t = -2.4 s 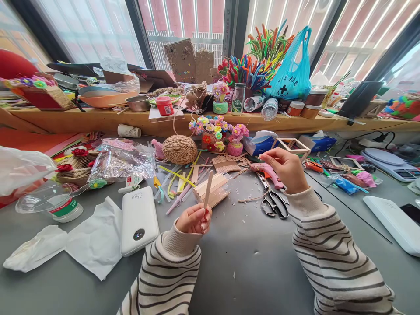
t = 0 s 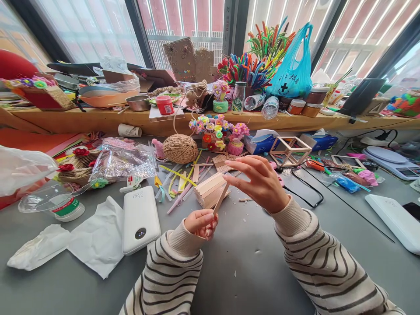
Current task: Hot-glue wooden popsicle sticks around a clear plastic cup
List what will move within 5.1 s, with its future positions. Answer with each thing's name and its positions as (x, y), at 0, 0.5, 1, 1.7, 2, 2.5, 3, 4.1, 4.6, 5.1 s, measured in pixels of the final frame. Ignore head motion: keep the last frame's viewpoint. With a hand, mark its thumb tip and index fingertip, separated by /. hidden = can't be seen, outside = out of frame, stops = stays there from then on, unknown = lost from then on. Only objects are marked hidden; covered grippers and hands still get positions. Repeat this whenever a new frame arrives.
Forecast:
clear plastic cup covered with popsicle sticks: (211, 190) (211, 190) (211, 190) (211, 190) (211, 190) (211, 190) (214, 190) hidden (225, 180) (225, 184)
wooden popsicle stick: (220, 199) (221, 200) (220, 199) (223, 196) (224, 196) (225, 196) (238, 183) (247, 180) (251, 191) (242, 191)
left hand: (214, 215)/(211, 224) (213, 216)/(211, 225) (213, 216)/(214, 222) (224, 215)/(220, 216) (225, 214)/(220, 214) (224, 213)/(218, 210) (208, 188)/(193, 179) unknown
right hand: (233, 182)/(225, 180) (233, 182)/(226, 179) (233, 184)/(225, 178) (229, 179)/(232, 185) (228, 180)/(231, 186) (231, 178)/(233, 186) (246, 167)/(245, 171) (258, 162)/(255, 167) (251, 172)/(255, 180) (236, 171)/(247, 182)

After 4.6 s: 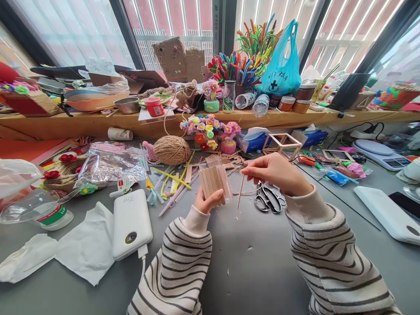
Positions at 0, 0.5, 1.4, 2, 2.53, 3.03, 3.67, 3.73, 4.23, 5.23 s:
clear plastic cup covered with popsicle sticks: (215, 180) (215, 184) (217, 187) (214, 187) (212, 187) (212, 188) (210, 188) stops
wooden popsicle stick: (241, 190) (232, 190) (229, 189) (225, 188) (222, 187) (222, 188) stops
left hand: (222, 191)/(215, 178) (224, 193)/(212, 178) (231, 196)/(211, 180) (231, 196)/(205, 179) (227, 194)/(208, 178) (222, 196)/(218, 172) (220, 195)/(215, 173) (220, 196)/(215, 173) (219, 197)/(218, 170) (220, 196)/(212, 173)
right hand: (240, 171)/(244, 179) (226, 170)/(237, 181) (221, 170)/(232, 180) (220, 169)/(226, 174) (215, 168)/(224, 173) (226, 218)/(213, 164) (220, 217)/(211, 167) (220, 217)/(211, 166) (219, 216)/(212, 164) (221, 215)/(211, 169)

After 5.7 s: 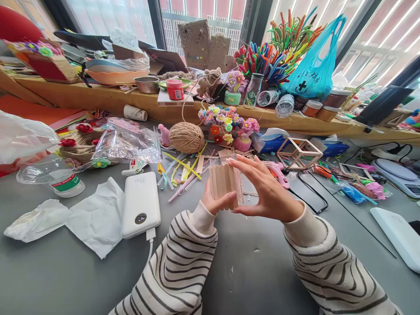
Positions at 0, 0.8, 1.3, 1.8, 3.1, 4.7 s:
clear plastic cup covered with popsicle sticks: (225, 183) (224, 183) (223, 183) (226, 180) (233, 179) (225, 169)
right hand: (234, 208)/(230, 163) (232, 212)/(229, 162) (231, 210)/(227, 162) (240, 198)/(243, 150) (257, 160)/(258, 165) (243, 164)/(246, 154)

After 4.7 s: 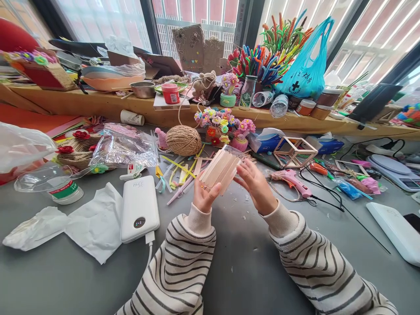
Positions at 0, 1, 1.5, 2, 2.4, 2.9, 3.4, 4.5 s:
clear plastic cup covered with popsicle sticks: (222, 171) (220, 185) (221, 186) (221, 186) (221, 186) (220, 186) stops
right hand: (238, 165)/(242, 155) (227, 177)/(228, 165) (226, 179)/(225, 167) (226, 180)/(227, 165) (233, 213)/(227, 161) (230, 214)/(224, 164) (227, 214)/(222, 166) (228, 215)/(223, 170)

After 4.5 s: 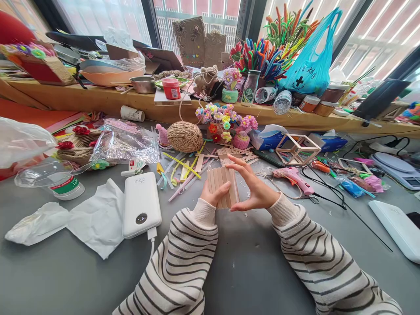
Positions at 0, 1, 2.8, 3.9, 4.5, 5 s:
clear plastic cup covered with popsicle sticks: (222, 186) (221, 184) (210, 177) (220, 180) (222, 184) (224, 182)
wooden popsicle stick: hidden hidden hidden (245, 182) (231, 184) (229, 196)
left hand: (229, 182)/(224, 171) (228, 180)/(224, 170) (211, 172)/(207, 165) (222, 179)/(222, 169) (230, 184)/(226, 169) (229, 184)/(230, 170)

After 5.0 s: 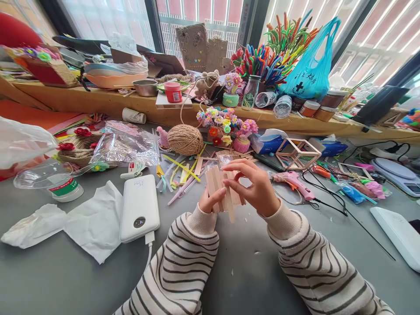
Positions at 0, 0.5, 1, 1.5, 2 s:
clear plastic cup covered with popsicle sticks: (224, 186) (220, 182) (229, 188) (232, 192) (233, 192)
right hand: (227, 179)/(223, 173) (225, 205)/(220, 182) (232, 225)/(228, 176) (230, 225)/(233, 168) (228, 226)/(237, 161)

